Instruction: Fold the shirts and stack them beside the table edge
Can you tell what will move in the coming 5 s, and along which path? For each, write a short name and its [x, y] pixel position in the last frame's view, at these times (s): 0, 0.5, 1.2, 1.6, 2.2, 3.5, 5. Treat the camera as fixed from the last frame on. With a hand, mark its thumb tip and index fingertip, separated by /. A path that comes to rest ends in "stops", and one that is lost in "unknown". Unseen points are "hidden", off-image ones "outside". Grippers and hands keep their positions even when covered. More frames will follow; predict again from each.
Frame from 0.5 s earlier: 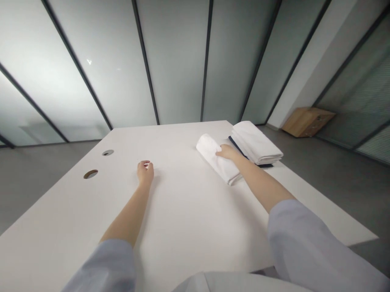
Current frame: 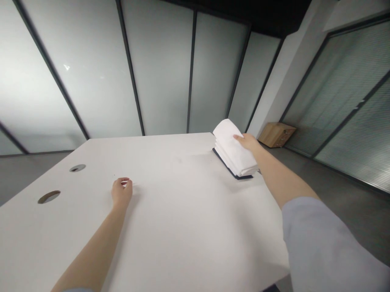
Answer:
left hand: [129, 181]/[129, 181] [130, 182]/[129, 182] [148, 183]/[147, 175] [161, 190]/[152, 180] unknown
right hand: [233, 137]/[237, 141] [237, 144]/[242, 147] [201, 157]/[202, 151] [181, 186]/[185, 174] stops

